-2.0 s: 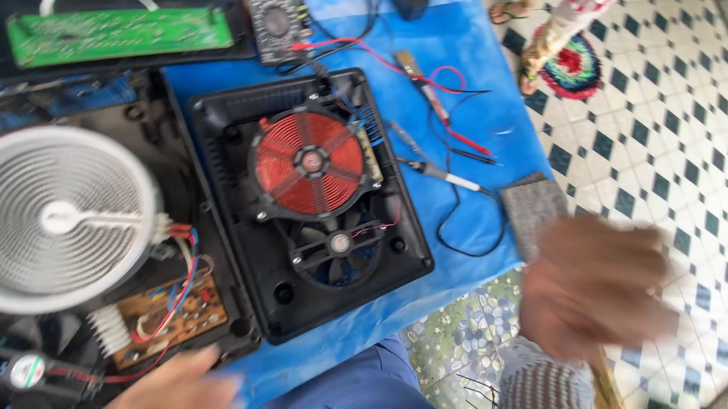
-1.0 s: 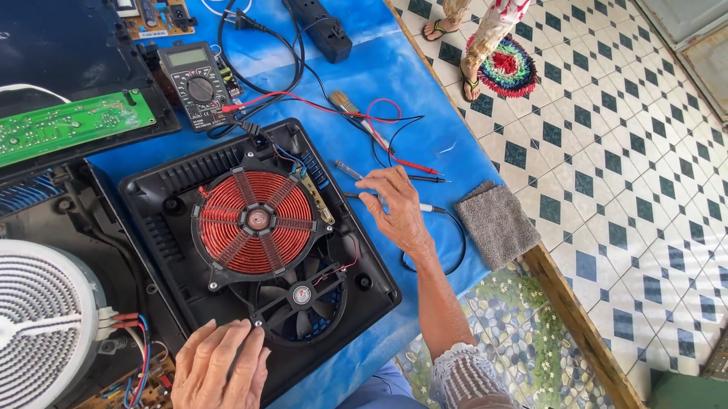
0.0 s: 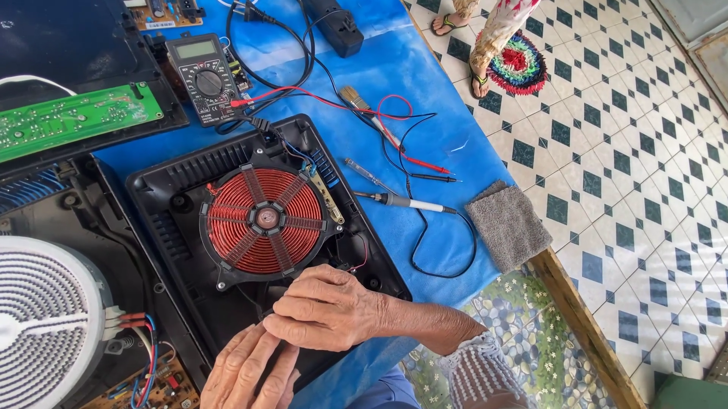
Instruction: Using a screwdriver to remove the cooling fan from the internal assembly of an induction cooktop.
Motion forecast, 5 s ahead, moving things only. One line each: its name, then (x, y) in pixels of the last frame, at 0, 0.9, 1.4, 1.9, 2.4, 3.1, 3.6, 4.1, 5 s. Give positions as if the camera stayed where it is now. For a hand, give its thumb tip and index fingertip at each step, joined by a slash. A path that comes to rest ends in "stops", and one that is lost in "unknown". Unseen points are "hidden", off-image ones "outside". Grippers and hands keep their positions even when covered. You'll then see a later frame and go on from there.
grey and white soldering iron: (407, 202) (407, 202) (407, 202) (407, 202) (407, 202) (407, 202) (407, 202) (396, 201) (385, 186)
left hand: (293, 361)/(295, 341) (298, 359)/(297, 337) (296, 360)/(296, 339) (295, 356)/(295, 331) (294, 358)/(295, 338) (282, 366)/(271, 391) (275, 368)/(281, 383) (281, 362)/(290, 355) (284, 354)/(293, 355)
right hand: (278, 321)/(268, 318) (283, 308)/(271, 310) (281, 317)/(273, 317) (285, 320)/(270, 312) (285, 316)/(275, 316) (461, 166)/(453, 162) (384, 182)/(384, 179) (391, 210)/(391, 189) (386, 181)/(392, 166)

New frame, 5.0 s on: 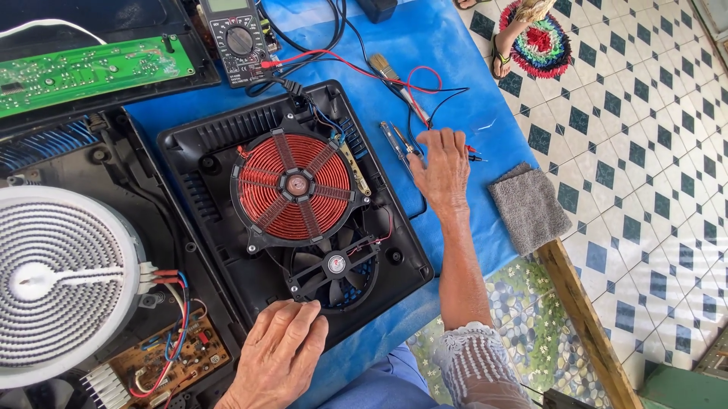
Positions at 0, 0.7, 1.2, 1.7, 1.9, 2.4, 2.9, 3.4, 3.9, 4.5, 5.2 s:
clear-handled tester screwdriver: (392, 143) (392, 143) (387, 137) (415, 130) (424, 137) (419, 143) (411, 152) (408, 152) (410, 160) (427, 167) (335, 295)
grey and white soldering iron: (417, 161) (426, 180) stops
left hand: (314, 320)/(322, 321) (318, 320)/(320, 325) (315, 320)/(319, 327) (313, 330)/(317, 344) (316, 340)/(326, 328) (319, 320)/(327, 324) (319, 322)/(322, 324) (326, 334)/(320, 326) (326, 334)/(318, 328) (268, 345)/(278, 347) (284, 351)/(279, 342)
right hand: (412, 157)/(421, 142) (393, 153)/(403, 149) (388, 149)/(394, 141) (406, 143)/(413, 136) (411, 140)/(419, 134) (411, 139)/(417, 125) (408, 141)/(406, 143) (405, 138)/(407, 140) (417, 136)/(409, 150) (423, 137)/(421, 147) (343, 268)/(337, 266)

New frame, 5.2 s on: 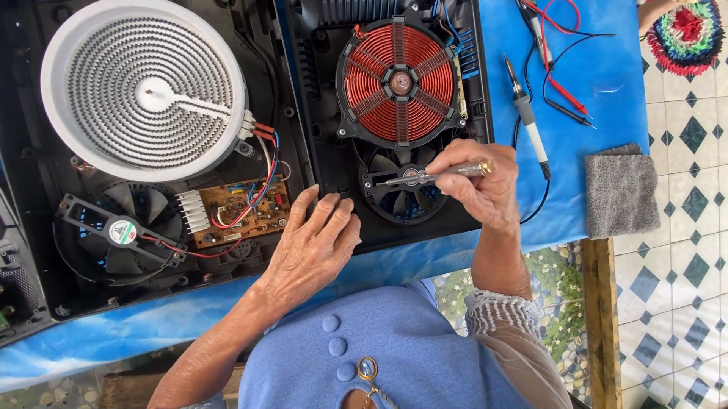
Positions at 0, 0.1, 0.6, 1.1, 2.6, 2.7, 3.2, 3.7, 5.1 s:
clear-handled tester screwdriver: (441, 174) (437, 173) (427, 172) (422, 171) (399, 162) (398, 167) (392, 207) (400, 201) hidden
left hand: (353, 229)/(352, 218) (366, 232)/(360, 210) (380, 238)/(367, 199) (378, 234)/(367, 197) (379, 173)/(378, 177) (379, 174)/(374, 180) (384, 186)/(374, 197) (382, 186)/(372, 195) (383, 185)/(381, 193)
right hand: (439, 165)/(430, 164) (434, 165)/(428, 162) (419, 165)/(416, 164) (408, 164)/(408, 163) (381, 167)/(385, 140) (378, 172)/(379, 146) (370, 211)/(378, 190) (385, 206)/(377, 191) (381, 227)/(386, 239)

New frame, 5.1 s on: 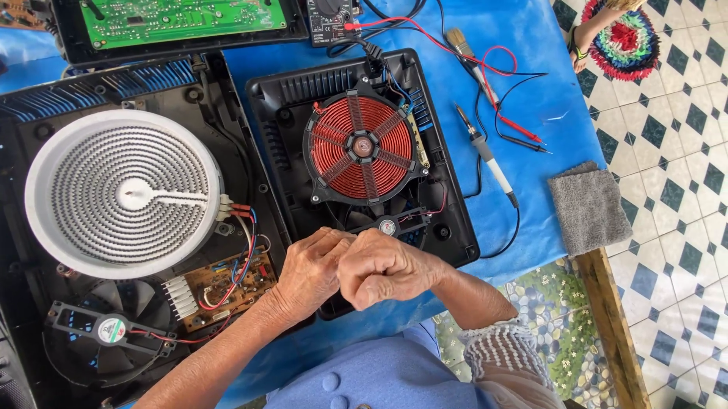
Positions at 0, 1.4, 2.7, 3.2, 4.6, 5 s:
clear-handled tester screwdriver: hidden (363, 275) (359, 270) (370, 256) (362, 241) (359, 239)
right hand: (349, 303)/(358, 310) (351, 276)/(358, 263) (356, 271)/(335, 260) (356, 265)/(352, 252) (353, 253)/(343, 235) (351, 252)/(352, 226)

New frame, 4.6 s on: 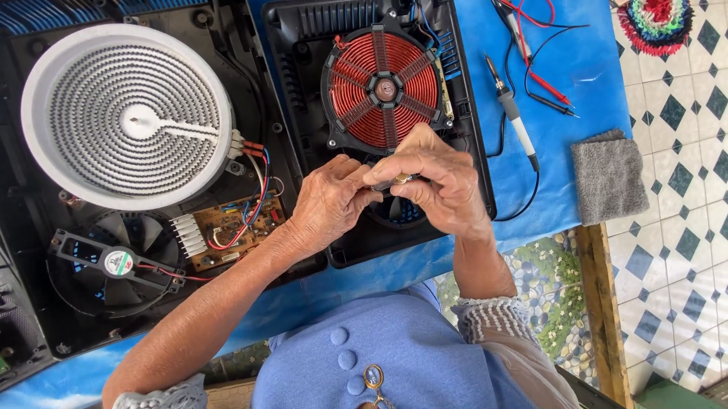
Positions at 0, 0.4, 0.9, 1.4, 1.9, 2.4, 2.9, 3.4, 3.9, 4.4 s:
clear-handled tester screwdriver: (394, 180) (389, 179) (388, 192) (386, 193) (394, 198) (393, 196) (387, 187) (418, 181) (443, 179) hidden
left hand: (381, 185)/(368, 191) (378, 188)/(366, 194) (374, 189)/(360, 197) (368, 189)/(354, 197) (371, 188)/(358, 195) (368, 182)/(357, 194) (363, 190)/(359, 201) (374, 193)/(369, 192) (375, 187)/(372, 189) (375, 183)/(372, 153)
right hand: (384, 190)/(374, 173) (379, 192)/(383, 164) (375, 204)/(384, 172) (371, 200)/(369, 181) (375, 207)/(384, 177) (379, 197)/(385, 166) (384, 185)/(376, 172) (426, 181)/(429, 172) (471, 169)/(453, 169) (374, 184)/(370, 175)

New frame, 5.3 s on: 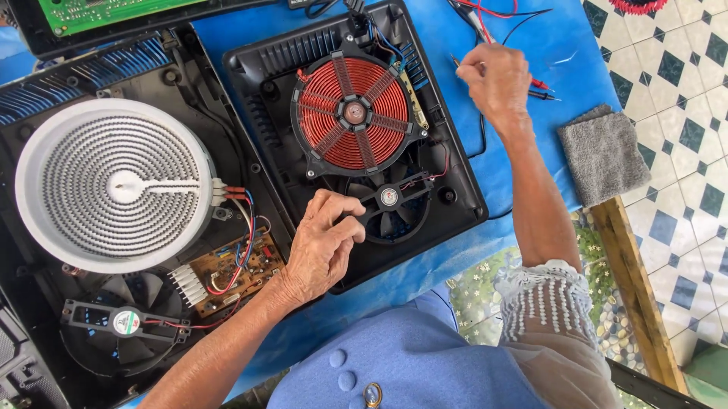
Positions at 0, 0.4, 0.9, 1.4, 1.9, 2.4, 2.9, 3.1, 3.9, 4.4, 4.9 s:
clear-handled tester screwdriver: hidden hidden (532, 122) (471, 175) (455, 147) (468, 164) (464, 166) (464, 167) (468, 164) (489, 155) (467, 170)
left hand: (345, 221)/(357, 238) (342, 223)/(365, 221) (348, 220)/(365, 218) (367, 233)/(365, 237) (352, 227)/(365, 224) (370, 229)/(358, 225) (369, 234)/(364, 228) (370, 231)/(361, 229) (415, 190)/(429, 167) (460, 175)/(445, 181) (463, 173)/(447, 175)
right hand: (465, 68)/(464, 70) (442, 38)/(450, 40) (572, 46)/(551, 49) (540, 134)/(510, 137) (487, 106)/(468, 113) (514, 118)/(489, 127) (509, 125)/(487, 133) (512, 127)/(491, 135) (483, 140)/(474, 146) (532, 134)/(490, 172) (522, 143)/(480, 149)

